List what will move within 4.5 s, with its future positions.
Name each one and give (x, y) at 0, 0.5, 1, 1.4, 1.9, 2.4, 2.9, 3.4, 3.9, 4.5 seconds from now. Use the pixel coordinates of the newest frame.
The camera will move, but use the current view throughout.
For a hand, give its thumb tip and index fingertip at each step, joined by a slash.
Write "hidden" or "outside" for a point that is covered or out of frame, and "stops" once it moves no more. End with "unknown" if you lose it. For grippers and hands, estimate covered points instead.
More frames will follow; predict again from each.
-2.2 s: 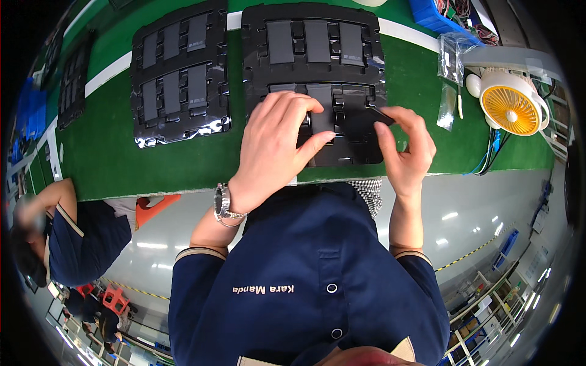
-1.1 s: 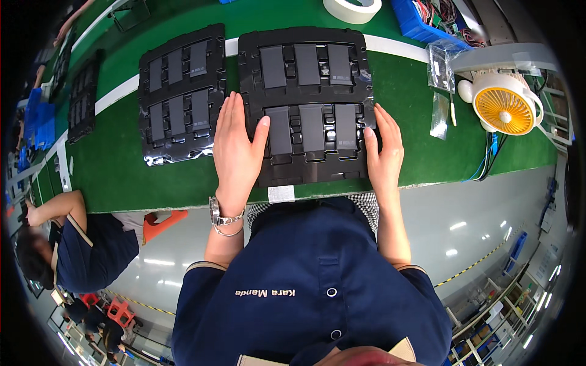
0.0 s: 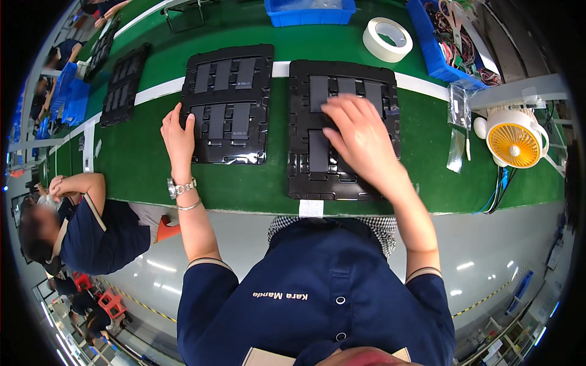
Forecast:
black plastic tray: (343, 125) (345, 144) (345, 152) stops
flat dark gray battery: (319, 93) (319, 93) (324, 120) (306, 165) (311, 178) (313, 178) (315, 176) (328, 160) (334, 166) (322, 121)
flat dark gray battery: (347, 90) (347, 90) (347, 90) (347, 90) (347, 90) (347, 90) (347, 90) (347, 90) (347, 90) (353, 124)
left hand: (190, 115)/(179, 104) (187, 123)/(174, 109) (296, 141)/(321, 150) (312, 143)/(315, 157) (326, 160)/(321, 168) (328, 163)/(323, 171) (317, 157)/(319, 160) (331, 151)/(327, 134) (337, 158)/(334, 141) (324, 117)/(318, 95)
right hand: (332, 132)/(330, 109) (323, 134)/(318, 105) (342, 119)/(338, 103) (343, 175)/(344, 161) (329, 170)/(332, 178) (334, 169)/(336, 178) (345, 157)/(346, 160) (349, 145)/(346, 149) (349, 153)/(350, 161) (368, 118)/(365, 108)

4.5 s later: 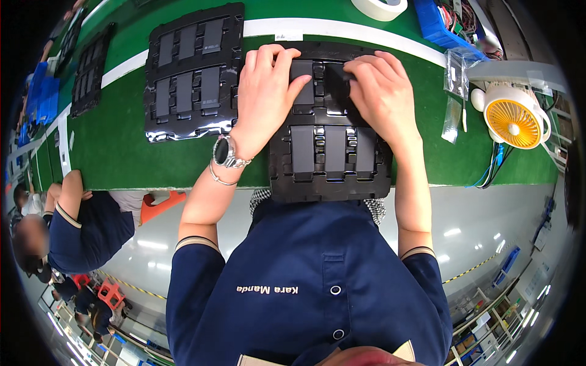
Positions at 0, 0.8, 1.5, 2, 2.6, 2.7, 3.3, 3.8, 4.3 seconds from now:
flat dark gray battery: (338, 84) (300, 126) (310, 139) (320, 140) (337, 89) (337, 89) (332, 82) stops
flat dark gray battery: (365, 85) (365, 85) (365, 85) (365, 85) (365, 85) (366, 89) (305, 114) (303, 122) (302, 127)
left hand: (304, 78)/(297, 53) (317, 105)/(311, 118) (323, 109)/(324, 129) (326, 110)/(319, 117) (337, 106)/(339, 72) (335, 104)/(338, 72) (307, 87)/(321, 103) (318, 100)/(319, 112) (320, 107)/(316, 119)
right hand: (355, 79)/(352, 67) (325, 120)/(322, 129) (325, 124)/(328, 143) (326, 126)/(327, 96) (373, 100)/(373, 74) (374, 103)/(372, 77) (334, 138)/(327, 119) (331, 115)/(327, 123) (326, 120)/(327, 125)

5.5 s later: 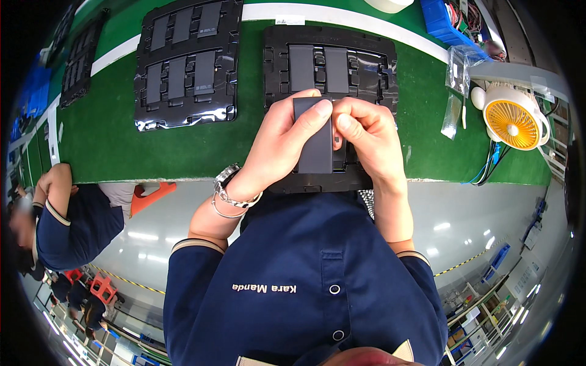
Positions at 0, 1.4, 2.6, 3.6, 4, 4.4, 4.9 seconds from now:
flat dark gray battery: (314, 135) (323, 134) (368, 75) stops
left hand: (327, 100)/(330, 124) (314, 93)/(319, 115) (297, 106)/(296, 103) (273, 96)/(321, 130) (313, 107)/(308, 122) (316, 113)/(308, 124) (313, 116)/(306, 127)
right hand: (332, 117)/(331, 130) (335, 112)/(330, 130) (397, 59)/(395, 47) (318, 155)/(322, 142) (327, 126)/(320, 129) (320, 129)/(321, 136) (324, 133)/(325, 138)

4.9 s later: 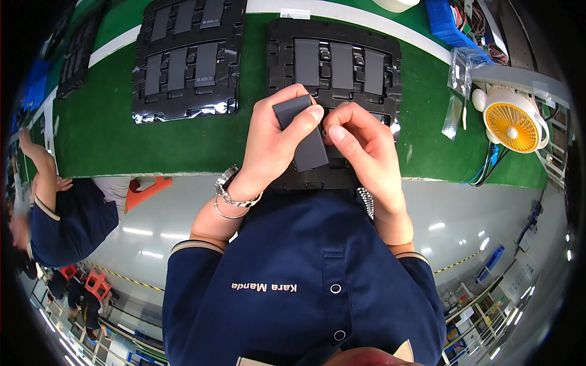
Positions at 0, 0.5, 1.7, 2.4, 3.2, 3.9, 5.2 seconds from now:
flat dark gray battery: hidden hidden (345, 131) (307, 126) (306, 133) (316, 149) (340, 134)
left hand: (319, 111)/(311, 122) (326, 107)/(320, 127) (321, 119)/(315, 103) (323, 103)/(318, 116) (325, 113)/(316, 127) (332, 113)/(335, 131) (349, 154)/(350, 132)
right hand: (330, 128)/(330, 133) (330, 122)/(327, 139) (362, 129)/(366, 113) (345, 121)/(331, 123) (331, 124)/(327, 136) (333, 134)/(330, 128) (383, 139)/(389, 129)

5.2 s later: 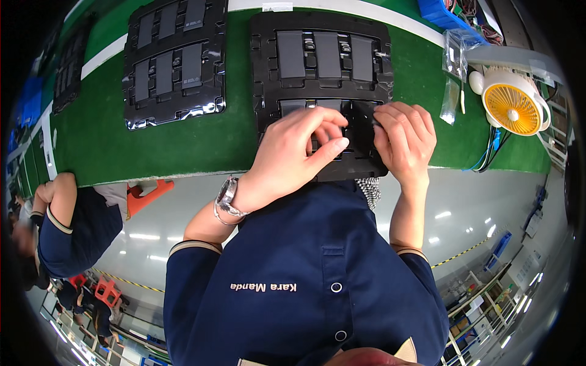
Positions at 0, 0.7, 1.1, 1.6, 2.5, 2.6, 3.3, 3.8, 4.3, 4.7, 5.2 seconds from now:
flat dark gray battery: (362, 59) (362, 59) (362, 59) (362, 59) (362, 59) (362, 59) (362, 59) (363, 58) (369, 38) (362, 54) (366, 55)
flat dark gray battery: (363, 125) (300, 133) (305, 135) (303, 135) (312, 153) (315, 155) (364, 128) stops
left hand: (340, 144)/(340, 122) (322, 109)/(316, 122) (326, 116)/(313, 126) (325, 114)/(312, 124) (331, 119)/(325, 134) (335, 123)/(331, 141) (305, 121)/(298, 120) (314, 114)/(306, 118) (313, 111)/(305, 115) (308, 108)/(302, 113) (286, 105)/(285, 102)
right hand: (376, 127)/(380, 115) (332, 127)/(329, 129) (329, 131)/(335, 127) (327, 124)/(326, 132) (328, 139)/(330, 150) (335, 140)/(332, 141) (373, 150)/(373, 147) (378, 91)/(380, 66) (394, 31)/(387, 21) (366, 29)/(361, 23) (369, 60)/(364, 34)

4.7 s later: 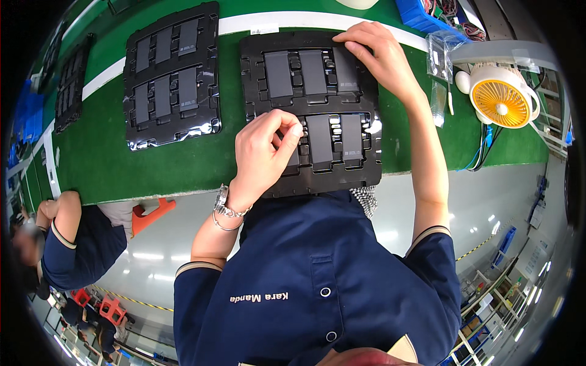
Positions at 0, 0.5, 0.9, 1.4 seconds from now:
left hand: (299, 125)/(293, 130) (277, 124)/(277, 120) (262, 129)/(241, 103) (266, 133)/(239, 90)
right hand: (349, 44)/(344, 38) (354, 73)/(347, 49) (353, 75)/(350, 51) (380, 67)/(382, 54)

